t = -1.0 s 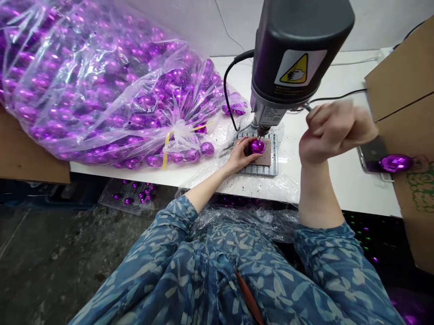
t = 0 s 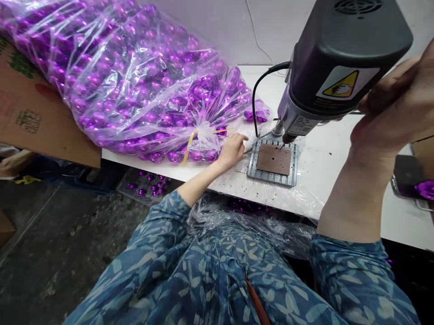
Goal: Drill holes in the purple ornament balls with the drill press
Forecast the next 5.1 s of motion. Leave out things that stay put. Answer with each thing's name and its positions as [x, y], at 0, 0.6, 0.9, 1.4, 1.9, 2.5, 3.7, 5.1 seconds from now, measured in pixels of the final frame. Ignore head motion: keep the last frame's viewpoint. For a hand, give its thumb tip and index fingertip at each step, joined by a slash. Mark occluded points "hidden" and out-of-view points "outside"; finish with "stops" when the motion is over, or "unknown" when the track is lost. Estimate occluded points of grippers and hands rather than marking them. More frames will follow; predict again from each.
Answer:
shiny purple ornament ball: hidden [247, 120] [241, 126] [262, 151] [270, 150] [275, 156] [276, 155] [249, 217]
drill press feed lever: [361, 109] [362, 107] [362, 105] [360, 109] [361, 111] [360, 111] [342, 126] hidden
left hand: [242, 146]/[250, 144] [252, 123]/[255, 116] [242, 123]/[242, 119] [262, 150]/[261, 145] [272, 154]/[270, 143] [278, 164]/[276, 150] [280, 164]/[273, 150] [254, 215]/[252, 206]

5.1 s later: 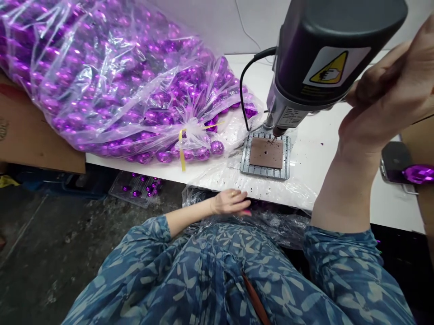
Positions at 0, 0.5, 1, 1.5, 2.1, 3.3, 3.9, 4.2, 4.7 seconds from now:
shiny purple ornament ball: hidden hidden [244, 139] [254, 144] [262, 142] [268, 148] stops
drill press feed lever: hidden hidden hidden [347, 99] [352, 95] [347, 100] [337, 113] [334, 114] [333, 115]
left hand: [249, 210]/[247, 201] [225, 127]/[224, 123] [243, 137]/[243, 129] [253, 143]/[251, 136] [265, 148]/[261, 134] [275, 156]/[269, 142] stops

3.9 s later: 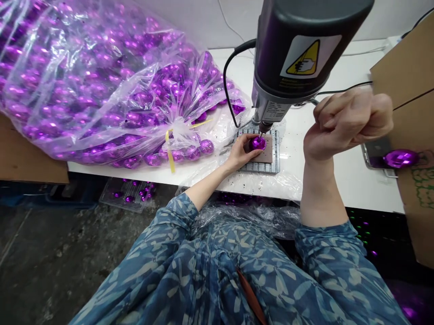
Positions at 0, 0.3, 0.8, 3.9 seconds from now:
drill press feed lever: [317, 104] [316, 105] [314, 106] [328, 88]
left hand: [265, 150]/[258, 137] [264, 150]/[258, 137] [265, 150]/[258, 137] [220, 133]/[230, 140]
right hand: [357, 96]/[341, 123] [341, 109]/[330, 127] [334, 118]/[329, 135] outside/[377, 52]

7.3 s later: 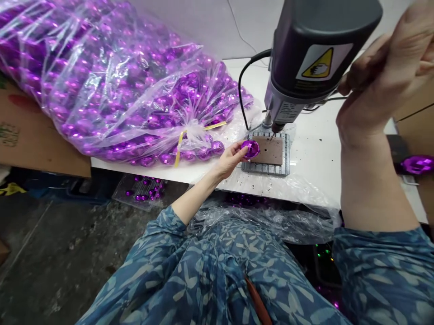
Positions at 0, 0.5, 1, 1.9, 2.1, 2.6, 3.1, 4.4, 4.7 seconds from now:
shiny purple ornament ball: [250, 149] [260, 143] [264, 142] [268, 146] [267, 145] [268, 146] [269, 146] [260, 163] [253, 209]
drill press feed lever: [340, 97] [342, 96] [341, 97] [341, 97] [339, 97] [328, 103] [326, 107] [346, 81] [343, 86]
left hand: [250, 148]/[251, 142] [261, 144]/[259, 135] [264, 148]/[266, 134] [271, 152]/[268, 139] [272, 153]/[267, 140] [272, 153]/[267, 140] [272, 153]/[267, 140] [268, 171]/[265, 160] [256, 212]/[257, 200]
right hand: [421, 12]/[381, 55] outside/[398, 56] outside/[373, 51] [420, 8]/[375, 40] [415, 23]/[368, 60] [389, 83]/[350, 119] [356, 113]/[343, 131] outside/[388, 37] outside/[380, 40]

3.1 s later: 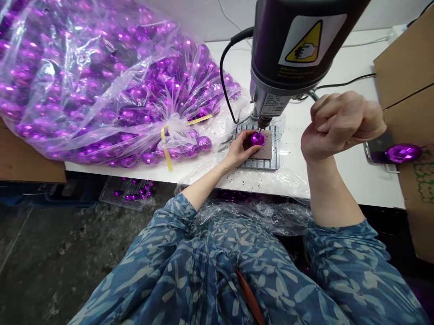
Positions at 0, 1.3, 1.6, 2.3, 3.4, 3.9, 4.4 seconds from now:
shiny purple ornament ball: [258, 139] [249, 158] [243, 205] hidden hidden hidden hidden
shiny purple ornament ball: hidden hidden hidden [214, 106] [246, 135] [251, 137] [256, 140]
drill press feed lever: [314, 97] [336, 66] [333, 72] [337, 68] [335, 68] hidden hidden
left hand: [261, 146]/[256, 133] [257, 166]/[254, 155] [247, 207]/[247, 195] [209, 113]/[210, 107] [249, 134]/[241, 130] unknown
right hand: [346, 104]/[332, 123] outside/[385, 8] outside/[376, 13] outside/[381, 19] outside/[382, 23] unknown

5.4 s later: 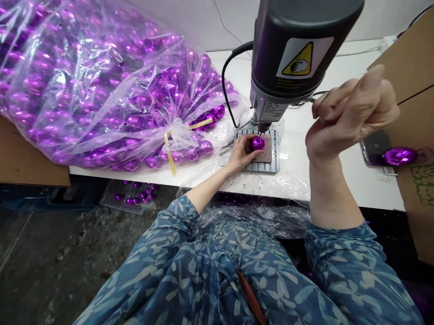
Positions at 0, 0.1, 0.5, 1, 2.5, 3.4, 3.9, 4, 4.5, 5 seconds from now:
shiny purple ornament ball: hidden hidden hidden hidden [211, 114] [236, 137] [252, 140] [254, 141] stops
drill press feed lever: [314, 99] [313, 100] [312, 104] [308, 108] [319, 91] [318, 94] [320, 95] [319, 95] [318, 95] [312, 102]
left hand: [264, 151]/[257, 139] [264, 151]/[257, 139] [264, 151]/[257, 138] [264, 151]/[257, 139] [215, 124]/[214, 111] [233, 134]/[234, 133] [253, 146]/[251, 133] [255, 150]/[253, 135] [260, 152]/[257, 136] [261, 152]/[257, 136]
right hand: [380, 70]/[331, 114] [369, 81]/[331, 119] [343, 107]/[327, 126] [325, 125]/[313, 139] [405, 5]/[341, 68] [419, 19]/[361, 67] [428, 18]/[368, 72] [422, 23]/[366, 71] [398, 31]/[351, 79] [357, 93]/[336, 126]

